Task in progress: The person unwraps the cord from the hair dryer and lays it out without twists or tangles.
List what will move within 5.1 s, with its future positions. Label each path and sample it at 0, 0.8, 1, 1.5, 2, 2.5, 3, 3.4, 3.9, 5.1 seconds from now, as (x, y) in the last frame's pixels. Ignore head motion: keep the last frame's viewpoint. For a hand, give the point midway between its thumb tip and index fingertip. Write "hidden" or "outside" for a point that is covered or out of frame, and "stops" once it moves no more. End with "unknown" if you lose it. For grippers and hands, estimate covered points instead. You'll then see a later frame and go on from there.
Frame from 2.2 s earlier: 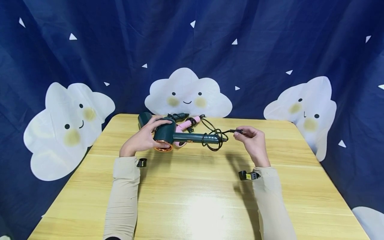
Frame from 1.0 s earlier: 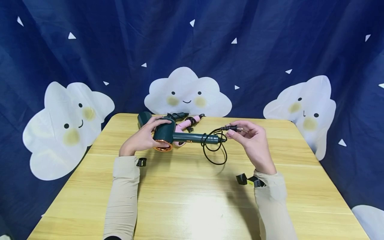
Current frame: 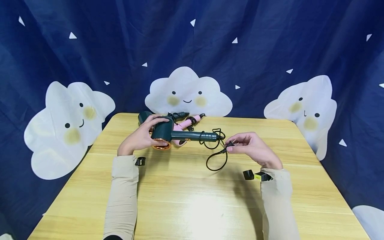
right hand: (226, 147) (226, 154) (227, 151) (229, 141) (234, 132) (237, 126) (237, 124) (238, 126) (234, 135) (215, 149)

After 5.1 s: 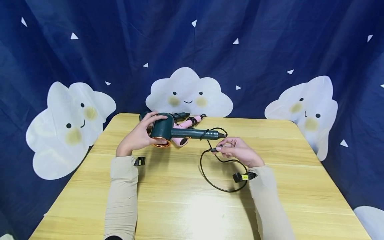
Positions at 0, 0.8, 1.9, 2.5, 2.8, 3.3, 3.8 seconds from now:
dark green hair dryer with black cord: (175, 133) (178, 136) (179, 141) (173, 137) (169, 133) (164, 127) (162, 127)
left hand: (165, 130) (166, 132) (169, 137) (163, 134) (158, 130) (153, 127) (149, 126)
right hand: (216, 149) (217, 147) (224, 132) (230, 127) (232, 126) (230, 131) (230, 133)

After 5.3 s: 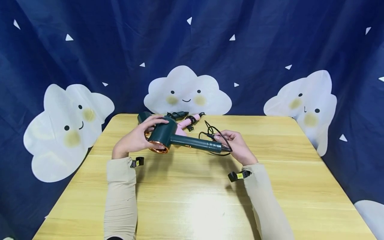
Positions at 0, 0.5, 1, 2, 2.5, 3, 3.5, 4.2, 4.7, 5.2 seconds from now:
dark green hair dryer with black cord: (175, 139) (171, 141) (167, 138) (155, 153) (154, 156) (150, 153) (149, 151) (151, 151) (149, 148) (146, 150)
left hand: (164, 135) (161, 136) (155, 133) (140, 149) (140, 153) (139, 149) (138, 148) (140, 148) (137, 146) (137, 131)
right hand: (213, 138) (227, 127) (243, 122) (313, 149) (319, 187) unknown

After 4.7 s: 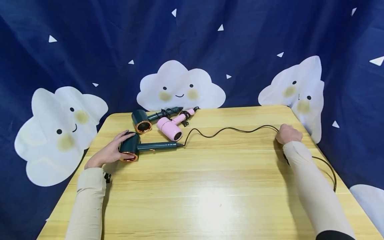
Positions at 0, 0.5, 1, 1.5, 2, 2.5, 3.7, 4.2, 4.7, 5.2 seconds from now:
dark green hair dryer with black cord: (142, 147) (132, 149) stops
pink hair dryer with black cord: (173, 125) (173, 125) (173, 125) (173, 125) (173, 125) (173, 127) (175, 120) (176, 118) (182, 121) (184, 122)
left hand: (132, 145) (130, 130) (136, 114) (148, 120) (152, 124) (159, 123) (163, 116) (165, 113) (170, 115) (172, 116)
right hand: (283, 134) (266, 124) (233, 104) (215, 106) (201, 108) (194, 108) (201, 109) (208, 109) (216, 116) (217, 119)

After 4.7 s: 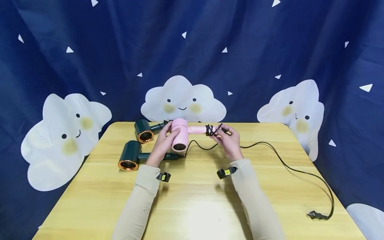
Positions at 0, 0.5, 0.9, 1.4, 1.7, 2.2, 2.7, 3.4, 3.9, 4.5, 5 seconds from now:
pink hair dryer with black cord: (185, 131) (187, 132) (185, 133) (182, 135) (181, 136) (179, 136) (177, 136) (179, 137) (182, 140) (180, 138) (175, 135)
left hand: (174, 125) (176, 126) (183, 136) (180, 140) (179, 140) (177, 141) (176, 142) (177, 143) (180, 146) (179, 144) (173, 141)
right hand: (217, 128) (218, 131) (216, 132) (212, 133) (211, 133) (211, 134) (225, 127) (229, 128) (227, 127) (223, 123) (210, 133)

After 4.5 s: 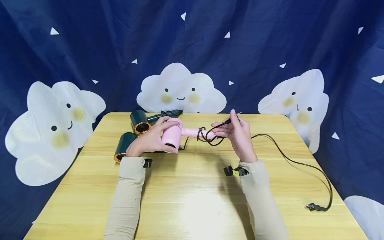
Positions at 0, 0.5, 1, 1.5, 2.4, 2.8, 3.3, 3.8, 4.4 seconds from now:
pink hair dryer with black cord: (180, 133) (175, 130) stops
left hand: (178, 139) (172, 135) (171, 134) stops
right hand: (226, 117) (212, 128) (197, 154) (194, 158) (208, 153) (208, 154) (211, 146) (214, 141) (219, 136)

